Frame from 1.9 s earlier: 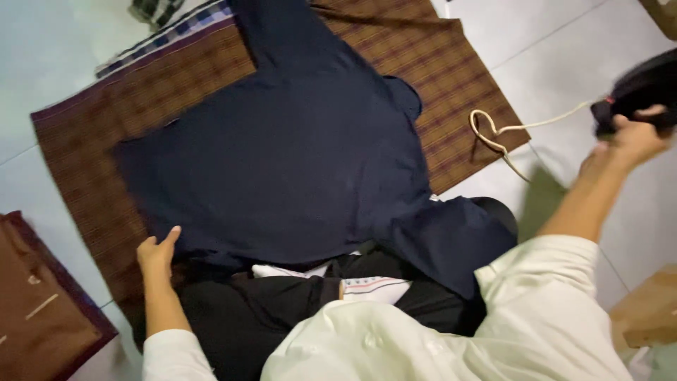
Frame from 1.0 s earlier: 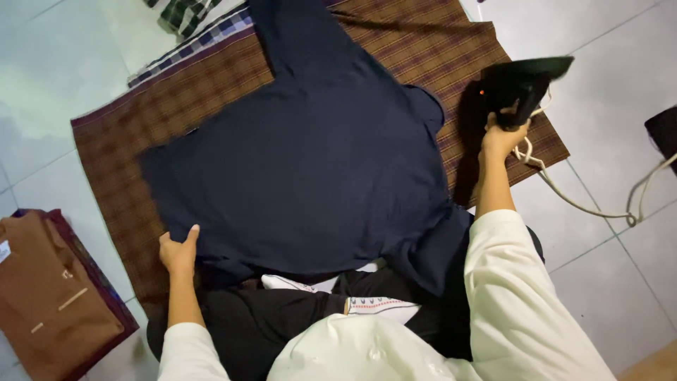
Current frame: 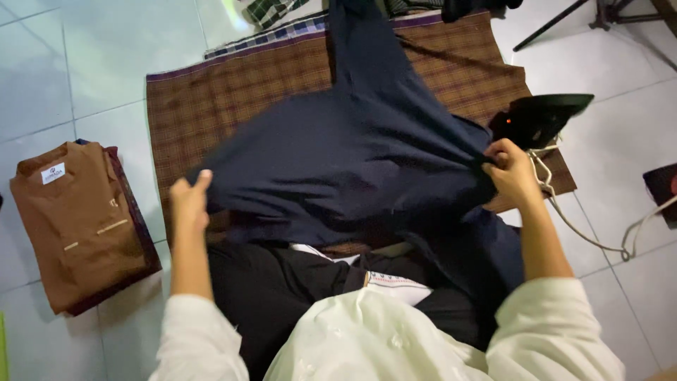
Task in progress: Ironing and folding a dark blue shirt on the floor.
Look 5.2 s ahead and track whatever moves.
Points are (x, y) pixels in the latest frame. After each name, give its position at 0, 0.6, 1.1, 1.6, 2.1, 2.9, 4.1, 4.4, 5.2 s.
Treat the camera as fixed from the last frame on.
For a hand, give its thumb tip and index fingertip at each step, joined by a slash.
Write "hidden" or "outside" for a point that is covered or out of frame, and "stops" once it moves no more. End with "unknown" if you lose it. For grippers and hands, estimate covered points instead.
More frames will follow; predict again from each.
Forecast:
dark blue long-sleeved shirt: (354, 169) (333, 245) (338, 249) (357, 228) (355, 233) (342, 248) (330, 251) stops
black electric iron: (543, 119) (543, 119) (543, 119) (543, 119) (543, 119) (543, 119) (404, 148) (368, 158) (355, 147)
left hand: (205, 173)/(199, 182) (197, 202)/(172, 189) (318, 73)/(315, 73) (289, 28)/(283, 22) (357, 30)/(343, 5) (336, 177)/(319, 158) (330, 203)/(303, 163) stops
right hand: (484, 166)/(489, 155) (461, 223)/(455, 212) (406, 156)/(418, 157) (400, 156)/(409, 158) (410, 155)/(414, 156) (441, 183)/(454, 180) (406, 132)/(415, 141) (363, 151)/(376, 144) (363, 145)/(363, 121)

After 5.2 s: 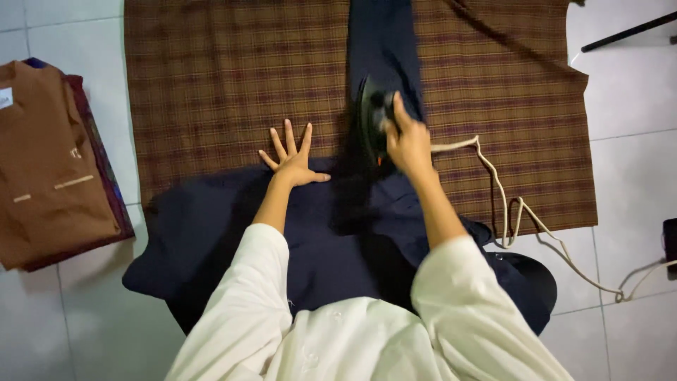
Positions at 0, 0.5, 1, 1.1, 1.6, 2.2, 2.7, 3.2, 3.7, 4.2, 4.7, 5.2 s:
black electric iron: (378, 125) (367, 126) (388, 107) (388, 125) (392, 119) (402, 138) (377, 95) (363, 78) (356, 92) (383, 161) (579, 107) (595, 145)
right hand: (388, 122)/(395, 92) (373, 125)/(384, 95) (397, 97)/(414, 70) (396, 122)/(413, 95) (400, 109)/(419, 80) (410, 133)/(424, 103) (381, 87)/(395, 56) (367, 67)/(383, 33) (359, 85)/(374, 53) (394, 161)/(409, 133) (558, 136)/(573, 131) (549, 152)/(573, 147)

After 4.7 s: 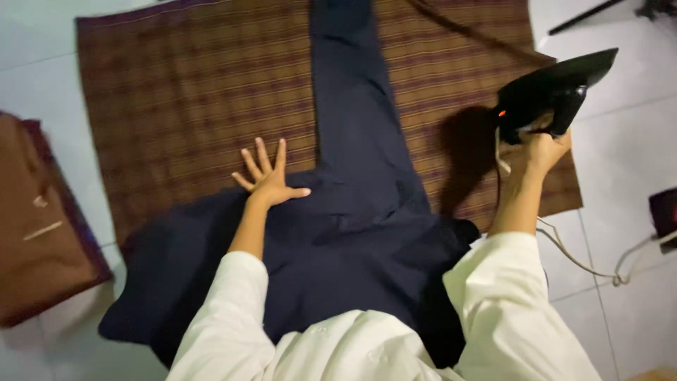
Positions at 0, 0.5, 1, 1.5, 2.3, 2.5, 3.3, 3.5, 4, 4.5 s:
black electric iron: (550, 93) (571, 127) (556, 102) (493, 76) (524, 101) (524, 101) (524, 101) (525, 85) (380, 93) (330, 107)
left hand: (311, 197)/(281, 140) (309, 185)/(284, 140) (327, 175)/(311, 151) (328, 175)/(309, 150) (326, 171)/(308, 155) (315, 160)/(305, 164) (306, 159)/(279, 124) (314, 173)/(275, 120) (310, 184)/(280, 128) (308, 191)/(279, 132)
right hand: (533, 125)/(546, 118) (527, 140)/(550, 132) (521, 127)/(543, 122) (471, 113)/(487, 110) (503, 138)/(541, 133) (416, 163)/(432, 172) (473, 134)/(517, 126) (496, 111)/(531, 105) (387, 76)/(391, 78) (334, 105)/(340, 68)

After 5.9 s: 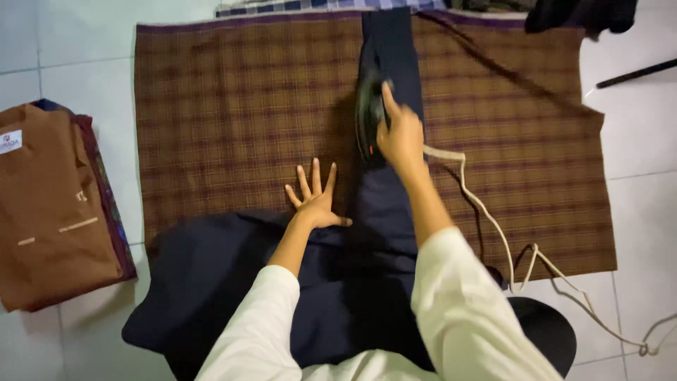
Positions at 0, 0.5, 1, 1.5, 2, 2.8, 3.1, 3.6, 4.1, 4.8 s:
black electric iron: (374, 116) (406, 78) (404, 55) (395, 45) (374, 101) (400, 86) (385, 151) (395, 141) (381, 174) (382, 168)
right hand: (385, 118)/(386, 83) (418, 76)/(424, 37) (414, 53)/(417, 14) (405, 36)/outside (382, 105)/(384, 66) (410, 80)/(424, 42) (392, 157)/(401, 122) (405, 136)/(414, 102) (391, 179)/(396, 141) (390, 169)/(412, 134)

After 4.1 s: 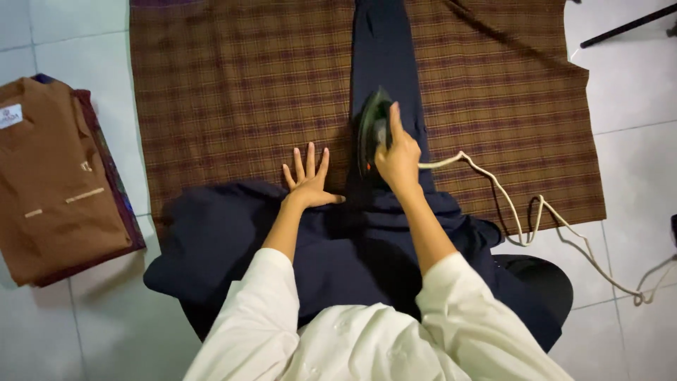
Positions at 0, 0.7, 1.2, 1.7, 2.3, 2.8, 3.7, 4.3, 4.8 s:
dark blue long-sleeved shirt: (338, 249) (338, 249) (338, 249) (338, 249) (338, 249) (338, 249) (324, 247) (314, 233) (336, 113)
black electric iron: (376, 135) (376, 129) (387, 142) (396, 118) (671, 158) (606, 138) (578, 161) stops
left hand: (345, 204)/(325, 149) (344, 204)/(323, 148) (342, 204)/(321, 147) (340, 203)/(321, 146) (340, 203)/(318, 147) (341, 201)/(319, 144) (211, 199)/(198, 173) (211, 166)/(209, 159) (183, 76)/(144, 38)
right hand: (385, 143)/(388, 104) (384, 135)/(402, 98) (392, 154)/(416, 119) (412, 107)/(415, 96) (626, 186)/(643, 181) (569, 158)/(590, 151) (492, 193)/(500, 185) (404, 142)/(414, 132) (508, 86)/(518, 89)

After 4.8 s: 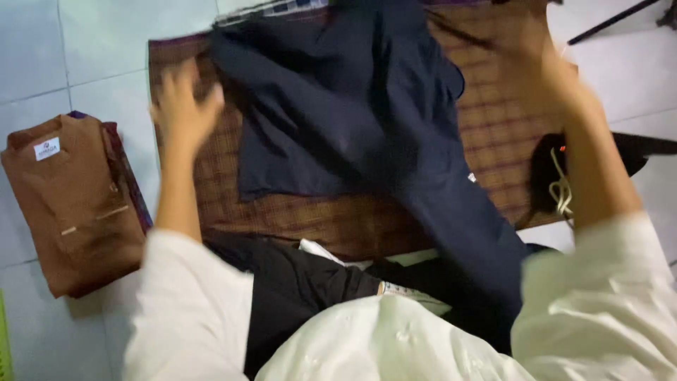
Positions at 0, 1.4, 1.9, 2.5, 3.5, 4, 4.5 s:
dark blue long-sleeved shirt: (354, 116) (332, 89) (319, 87) (328, 101) hidden hidden hidden
left hand: (222, 92)/(190, 64) (155, 135)/(155, 125) (219, 131)/(199, 121) (213, 149)/(202, 154) unknown
right hand: (513, 75)/(523, 78) (635, 173)/(632, 166) (446, 107)/(457, 97) (450, 135)/(461, 136) unknown

